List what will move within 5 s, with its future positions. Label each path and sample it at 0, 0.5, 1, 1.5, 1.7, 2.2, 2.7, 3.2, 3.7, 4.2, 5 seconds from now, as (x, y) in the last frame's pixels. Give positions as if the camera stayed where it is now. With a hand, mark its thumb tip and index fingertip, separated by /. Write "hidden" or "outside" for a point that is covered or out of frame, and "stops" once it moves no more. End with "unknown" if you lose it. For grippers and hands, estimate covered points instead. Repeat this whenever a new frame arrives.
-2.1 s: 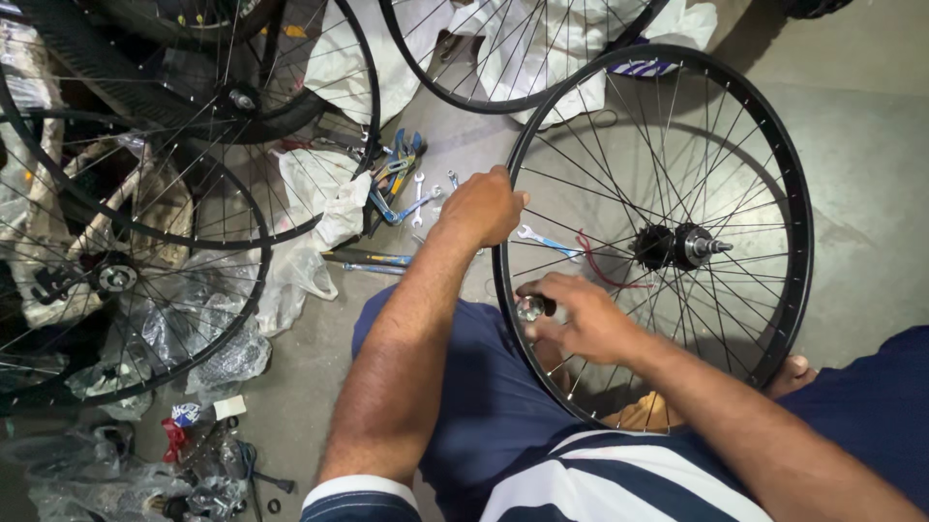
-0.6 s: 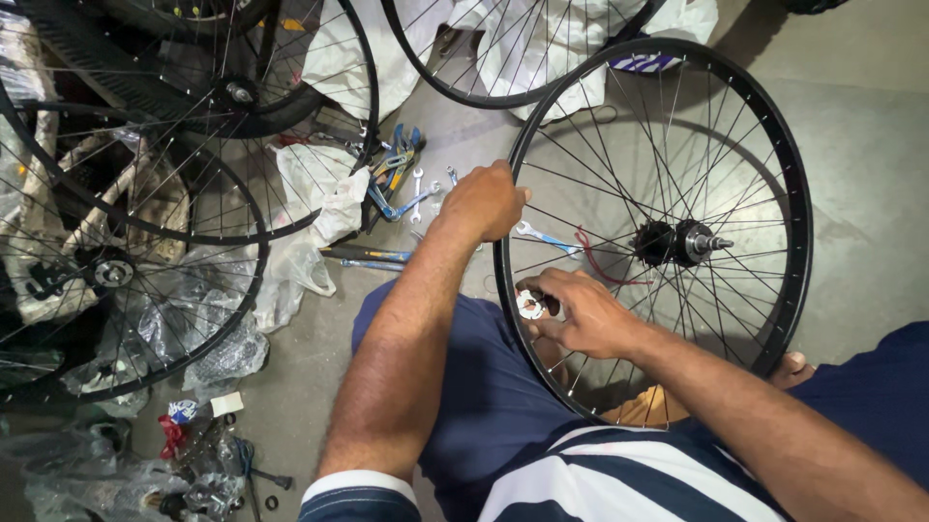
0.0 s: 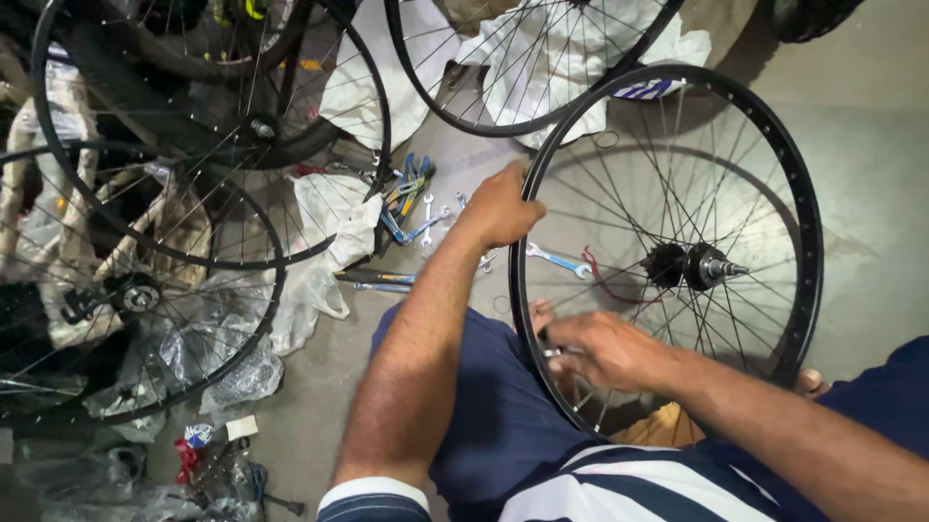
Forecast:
round silver spoke wrench: (550, 349) (570, 334) (539, 322) (540, 323) (539, 320) (547, 348) (567, 336) (539, 310) stops
left hand: (542, 203)/(525, 167) (534, 195)/(508, 184) (532, 201)/(506, 188) (532, 203)/(507, 190) (533, 202)/(507, 187) (541, 185)/(514, 189) (541, 196)/(521, 164) (541, 201)/(521, 169) (543, 200)/(523, 162) stops
right hand: (553, 369)/(558, 349) (575, 354)/(571, 333) (546, 322)/(535, 311) (548, 339)/(541, 324) (543, 341)/(534, 310) (550, 367)/(549, 346) (574, 358)/(567, 336) (548, 323)/(540, 311) (543, 326)/(547, 299) (539, 330)/(536, 299) (547, 334)/(534, 300)

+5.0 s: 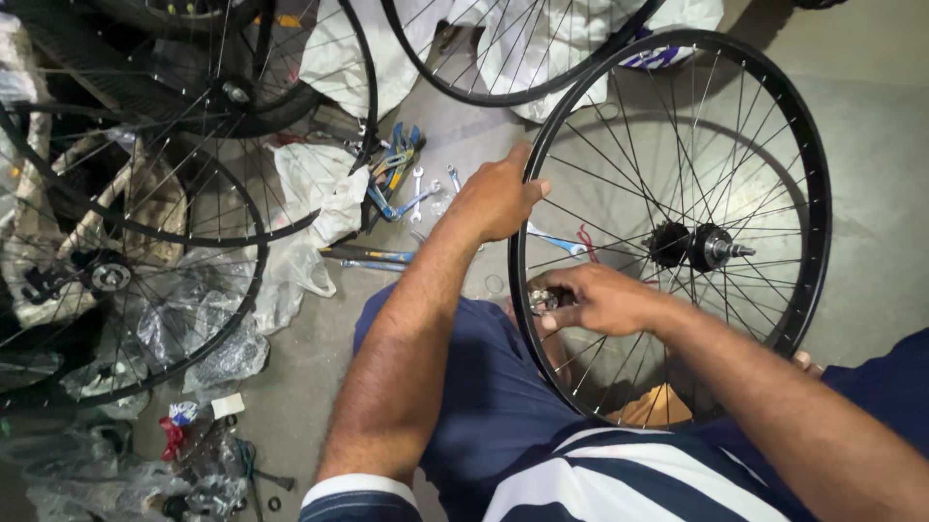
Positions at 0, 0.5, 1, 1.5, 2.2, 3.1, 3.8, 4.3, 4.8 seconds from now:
black spoked bicycle wheel: (675, 239) (672, 237) (673, 235) (673, 234) (672, 231) (666, 236) (658, 235) stops
round silver spoke wrench: (541, 300) (540, 303) (542, 300) (543, 302) (541, 297) (577, 338) (585, 387) stops
left hand: (543, 187)/(522, 147) (548, 184)/(528, 142) (546, 183)/(524, 138) (544, 183)/(524, 146) (544, 180)/(522, 138) (543, 148)/(534, 108) stops
right hand: (546, 327)/(531, 291) (542, 311)/(544, 294) (538, 307)/(546, 290) (544, 322)/(545, 293) (545, 322)/(531, 289) (590, 349)/(575, 333) (595, 405)/(579, 376) (592, 411)/(578, 392) (574, 383)/(579, 381)

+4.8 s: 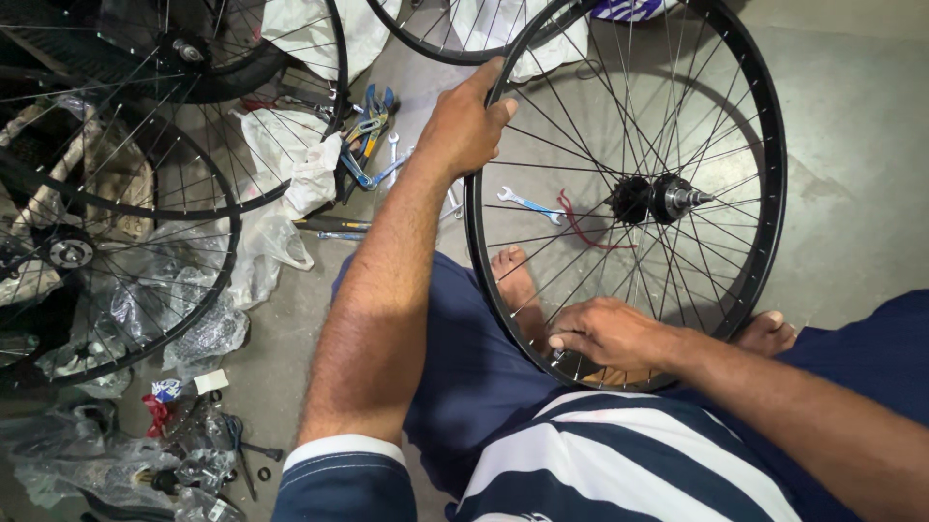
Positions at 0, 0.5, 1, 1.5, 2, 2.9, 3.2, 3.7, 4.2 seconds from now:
black spoked bicycle wheel: (631, 191) (632, 190) (631, 191) (631, 188) (634, 199) (640, 199) (639, 193) (640, 197) (652, 206)
round silver spoke wrench: (560, 352) (559, 353) (560, 353) (560, 352) (588, 340) (520, 293) stops
left hand: (513, 105)/(501, 61) (511, 106)/(499, 61) (510, 105)/(498, 57) (508, 107)/(496, 62) (496, 142)/(486, 104) (494, 168)/(477, 129) (504, 153)/(477, 96) (501, 152)/(487, 94) (503, 153)/(496, 92)
right hand: (551, 345)/(556, 344) (563, 367)/(557, 357) (566, 370)/(560, 357) (563, 371)/(556, 352) (584, 362)/(577, 347) (529, 307)/(531, 291) (519, 317)/(504, 284) (526, 309)/(522, 294) (527, 296)/(518, 289)

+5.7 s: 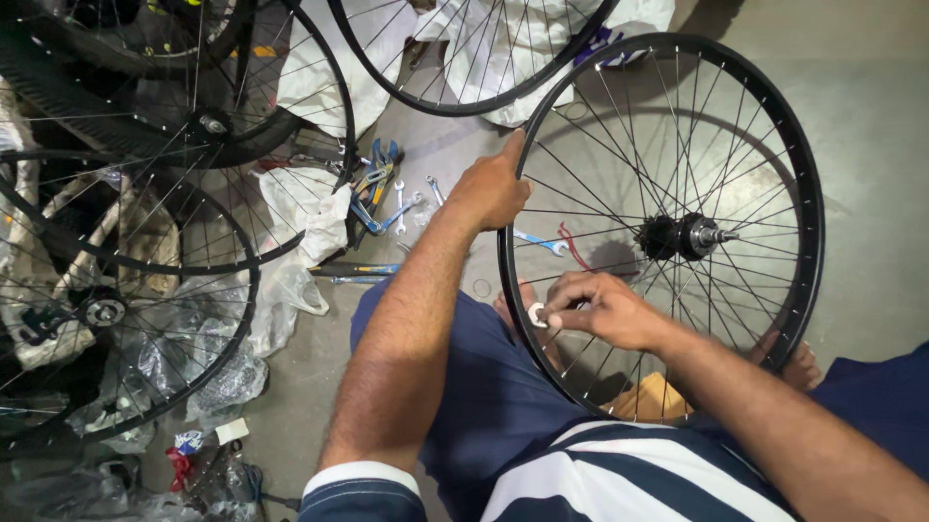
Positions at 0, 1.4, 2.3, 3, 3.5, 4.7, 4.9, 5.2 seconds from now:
round silver spoke wrench: (539, 315) (544, 315) (542, 312) (555, 347) (547, 298) (538, 306) stops
left hand: (523, 188)/(514, 130) (527, 188)/(516, 128) (527, 190)/(516, 128) (537, 176)/(521, 119) (513, 222)/(499, 142) (519, 220)/(509, 136) stops
right hand: (550, 326)/(543, 315) (543, 333)/(556, 306) (543, 326)/(540, 311) (555, 358)/(545, 343) (555, 314)/(546, 298) (543, 318)/(543, 291) (537, 324)/(525, 297) (539, 321)/(534, 292)

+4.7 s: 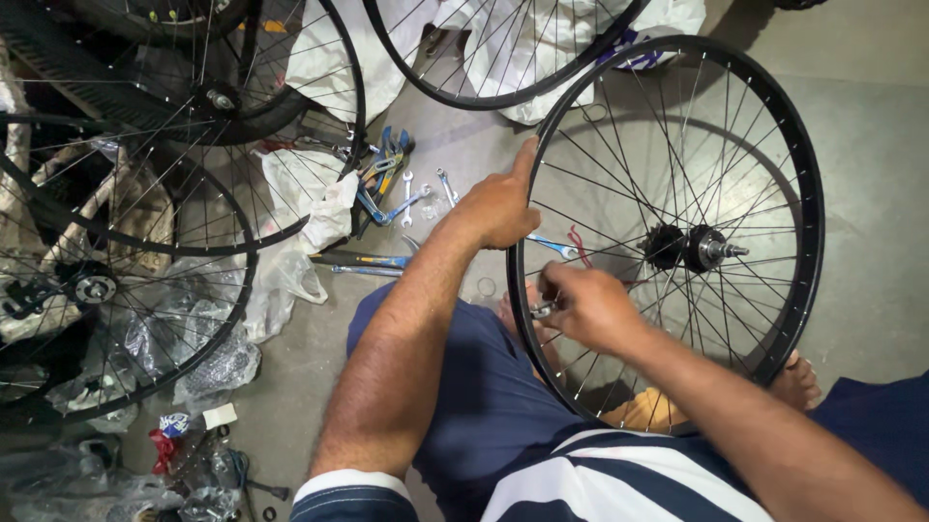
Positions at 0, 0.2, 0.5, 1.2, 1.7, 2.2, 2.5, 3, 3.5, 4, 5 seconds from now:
round silver spoke wrench: (543, 307) (542, 307) (541, 307) (539, 307) (543, 308) (543, 310) (554, 357) (554, 307) (544, 314) (544, 311) (541, 306)
left hand: (530, 220)/(525, 134) (531, 219)/(524, 134) (530, 219)/(524, 134) (533, 218)/(526, 135) (532, 219)/(526, 135) (529, 217)/(524, 134) (554, 155)/(532, 109) (536, 186)/(519, 137) (539, 188)/(520, 144) (538, 187)/(521, 139) (538, 177)/(528, 133)
right hand: (547, 320)/(549, 293) (543, 327)/(532, 299) (542, 323)/(539, 293) (536, 310)/(543, 301) (540, 335)/(533, 292) (545, 332)/(543, 308) (561, 379)/(563, 361) (558, 324)/(555, 307) (542, 327)/(544, 301) (544, 338)/(534, 296) (542, 324)/(552, 298)

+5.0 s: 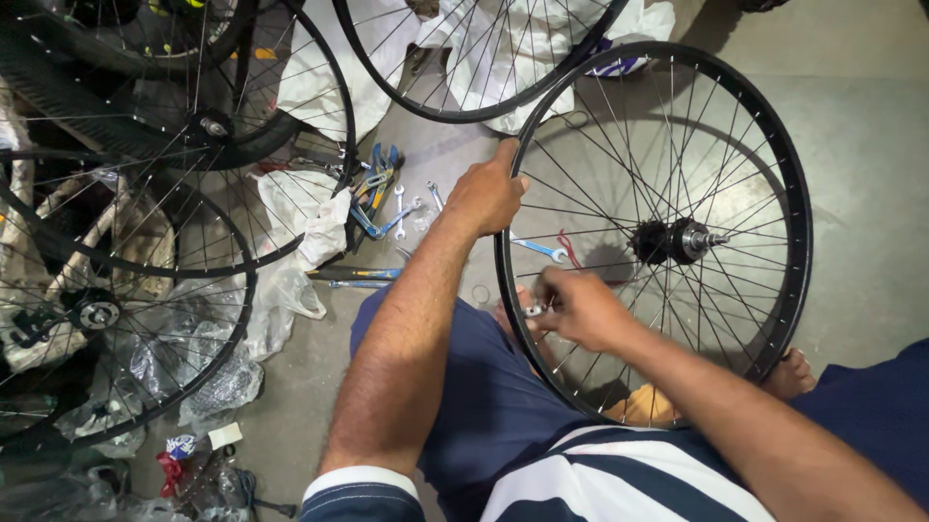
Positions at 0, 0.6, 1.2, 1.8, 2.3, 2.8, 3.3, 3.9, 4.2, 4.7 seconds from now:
round silver spoke wrench: (534, 309) (533, 311) (535, 312) (535, 307) (534, 306) (544, 349) (555, 293) (531, 301) stops
right hand: (536, 326)/(546, 301) (542, 323)/(537, 312) (544, 332)/(529, 300) (535, 320)/(536, 304) (534, 319)/(538, 309) (545, 358)/(534, 345) (561, 311)/(554, 290) (538, 316)/(531, 286) (533, 316)/(541, 285) (533, 317)/(533, 287)

